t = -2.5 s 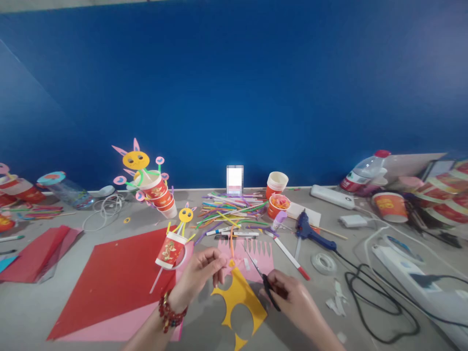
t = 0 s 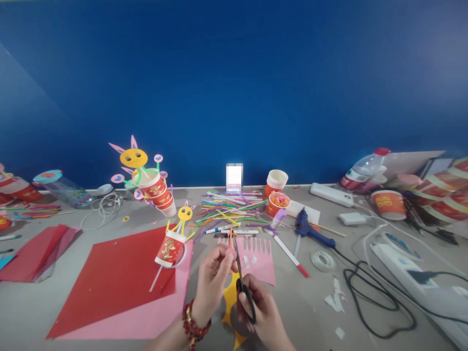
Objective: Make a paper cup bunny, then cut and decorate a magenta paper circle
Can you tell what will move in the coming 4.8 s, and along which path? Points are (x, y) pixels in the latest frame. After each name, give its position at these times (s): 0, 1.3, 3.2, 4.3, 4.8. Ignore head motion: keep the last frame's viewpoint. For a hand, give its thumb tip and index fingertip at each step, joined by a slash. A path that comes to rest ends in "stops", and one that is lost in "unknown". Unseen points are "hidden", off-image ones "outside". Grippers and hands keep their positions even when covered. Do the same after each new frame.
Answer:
black-handled scissors: (241, 279) (268, 280) (275, 291) stops
small pink paper circle: (231, 253) (235, 270) (235, 263) stops
yellow paper scrap with round cutouts: (231, 294) (231, 294) (217, 309) (221, 300) (215, 300)
left hand: (232, 252)/(234, 264) (239, 272)/(235, 277) (226, 283)/(234, 279) (226, 281)/(233, 269) (213, 259)/(216, 260)
right hand: (240, 289)/(242, 299) (266, 285)/(268, 287) (242, 264)/(238, 262) (259, 256)/(260, 263) (227, 229)/(226, 231)

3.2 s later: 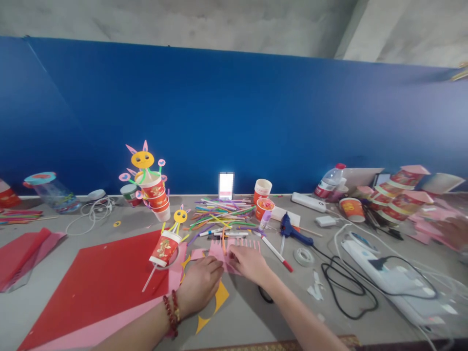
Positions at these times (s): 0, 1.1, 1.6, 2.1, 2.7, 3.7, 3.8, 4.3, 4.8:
white marker with blue tip: (212, 232) (212, 232) (213, 231) (218, 207) (236, 251) (247, 250) (242, 251) (241, 256) (240, 257)
small white marker cap: (203, 234) (203, 234) (203, 233) (215, 195) (216, 256) (215, 286) (215, 287) (217, 292) (217, 292)
left hand: (220, 277)/(227, 274) (220, 276)/(227, 264) (208, 256)/(210, 257) (208, 256)/(210, 258) (214, 258)/(216, 254) (214, 281)/(221, 277) (213, 282)/(222, 278) (217, 286)/(221, 279) (217, 286)/(221, 278)
right hand: (234, 261)/(231, 259) (250, 250)/(251, 257) (221, 229)/(219, 231) (217, 205)/(215, 205) (235, 250)/(234, 252) (232, 252)/(233, 255) (232, 253)/(233, 256) (231, 258)/(230, 260) (230, 258)/(230, 261)

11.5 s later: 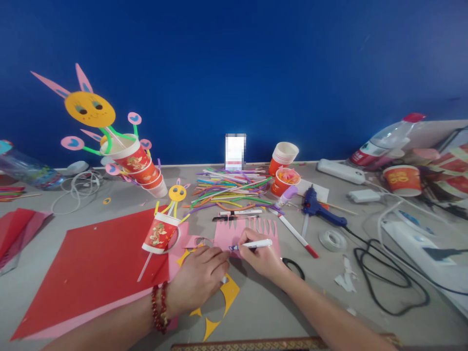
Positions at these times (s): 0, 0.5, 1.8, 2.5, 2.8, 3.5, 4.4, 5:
white marker with blue tip: (253, 244) (254, 243) (252, 245) (254, 244) (255, 243) (264, 237) (267, 240) (264, 241)
small white marker cap: (224, 280) (223, 280) (223, 279) (224, 280) (224, 280) (224, 279) (241, 285) (242, 286)
left hand: (224, 277)/(230, 266) (223, 277)/(230, 266) (224, 277)/(230, 266) (224, 277)/(229, 266) (224, 276)/(229, 267) (224, 276)/(229, 268) (241, 285)/(243, 269) (242, 285)/(243, 268)
right hand: (243, 246)/(244, 250) (243, 244)/(244, 249) (240, 246)/(242, 251) (242, 244)/(244, 250) (242, 243)/(245, 249) (249, 235)/(251, 240) (253, 242)/(256, 247) (252, 242)/(253, 248)

